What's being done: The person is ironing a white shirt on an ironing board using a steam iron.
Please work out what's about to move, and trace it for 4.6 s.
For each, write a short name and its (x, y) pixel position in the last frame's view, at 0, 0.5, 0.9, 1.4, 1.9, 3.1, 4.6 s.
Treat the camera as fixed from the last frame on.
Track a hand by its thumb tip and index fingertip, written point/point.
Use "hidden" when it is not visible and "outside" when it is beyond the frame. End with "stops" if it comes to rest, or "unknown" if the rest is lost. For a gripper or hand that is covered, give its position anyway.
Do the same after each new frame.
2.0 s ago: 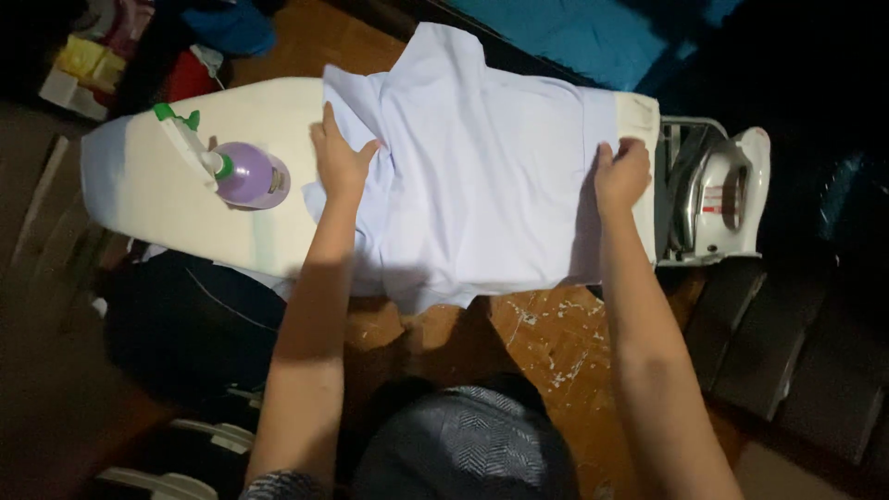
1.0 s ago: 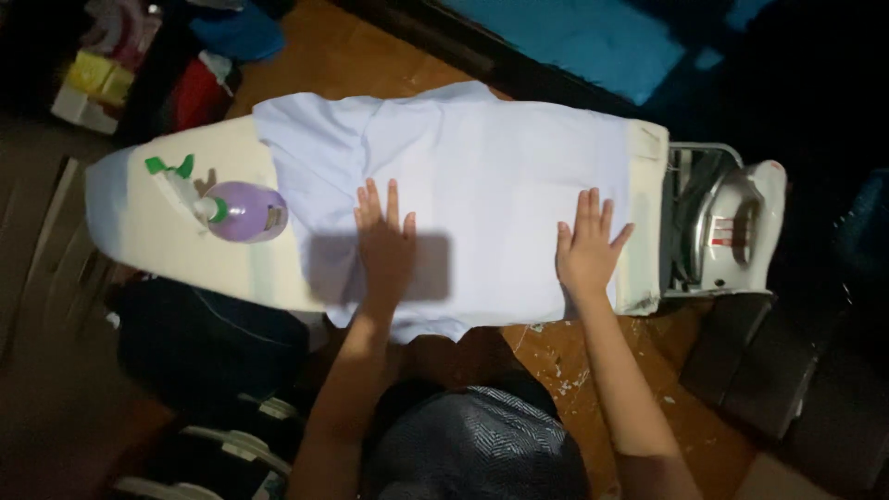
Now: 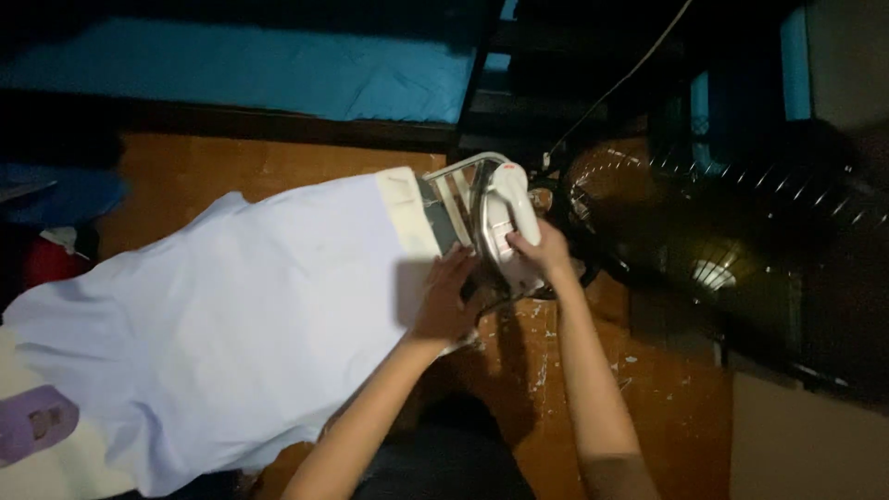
white shirt: (229, 322) (229, 322) (229, 322) (229, 322) (229, 322) (229, 322) (263, 314)
white steam iron: (508, 229) (482, 259) (446, 320) (430, 346) (334, 294) (352, 369) (178, 427)
left hand: (483, 290)/(470, 249) (491, 306)/(463, 258) (395, 293)/(387, 260) (198, 354)/(168, 337) (155, 379)/(118, 366) (173, 419)/(133, 420) (160, 433)/(149, 434)
right hand: (511, 237)/(520, 226) (497, 288)/(501, 269) (448, 328)/(464, 315) (440, 352)/(446, 326) (333, 295)/(351, 285) (372, 390)/(381, 366) (188, 448)/(172, 403)

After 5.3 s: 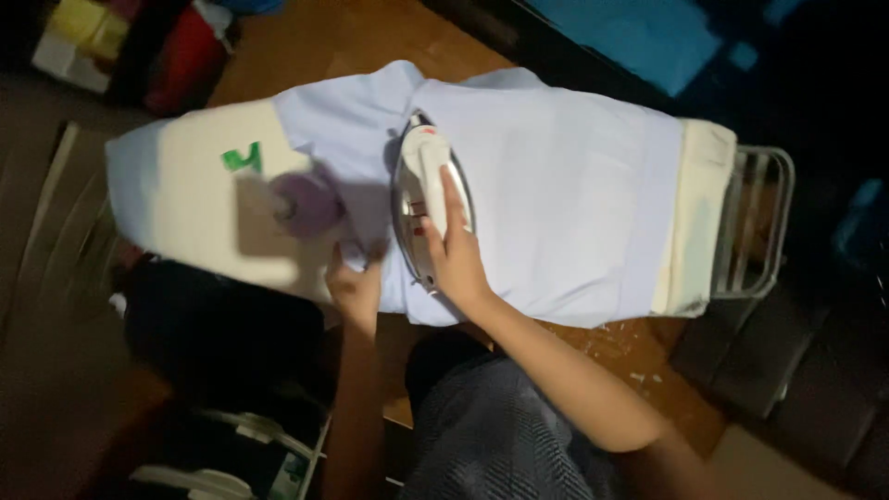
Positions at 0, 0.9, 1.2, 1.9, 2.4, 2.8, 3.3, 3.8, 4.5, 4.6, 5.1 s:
white shirt: (493, 197) (477, 196) (497, 189) (474, 208) (487, 189) (479, 201) stops
white steam iron: (431, 199) (532, 263) (455, 176) (593, 220) (480, 208) (677, 289) (733, 183) (692, 330) outside outside (885, 251)
left hand: (374, 245)/(346, 239) (369, 247)/(358, 247) (366, 250)/(352, 251) (370, 242)/(353, 247) (367, 251)/(352, 245) (438, 247)/(409, 226) (575, 305)/(582, 239) (581, 285)/(594, 240) (848, 252)/outside (835, 253)/(875, 219) (676, 284)/(694, 251)
right hand: (431, 222)/(457, 170) (542, 285)/(569, 237) (453, 201)/(475, 147) (601, 223)/(635, 184) (472, 241)/(478, 179) (665, 309)/(701, 273) (706, 190)/(746, 156) (665, 354)/(664, 326) (811, 284)/(855, 253) (803, 273)/(849, 243) (853, 241)/(861, 237)

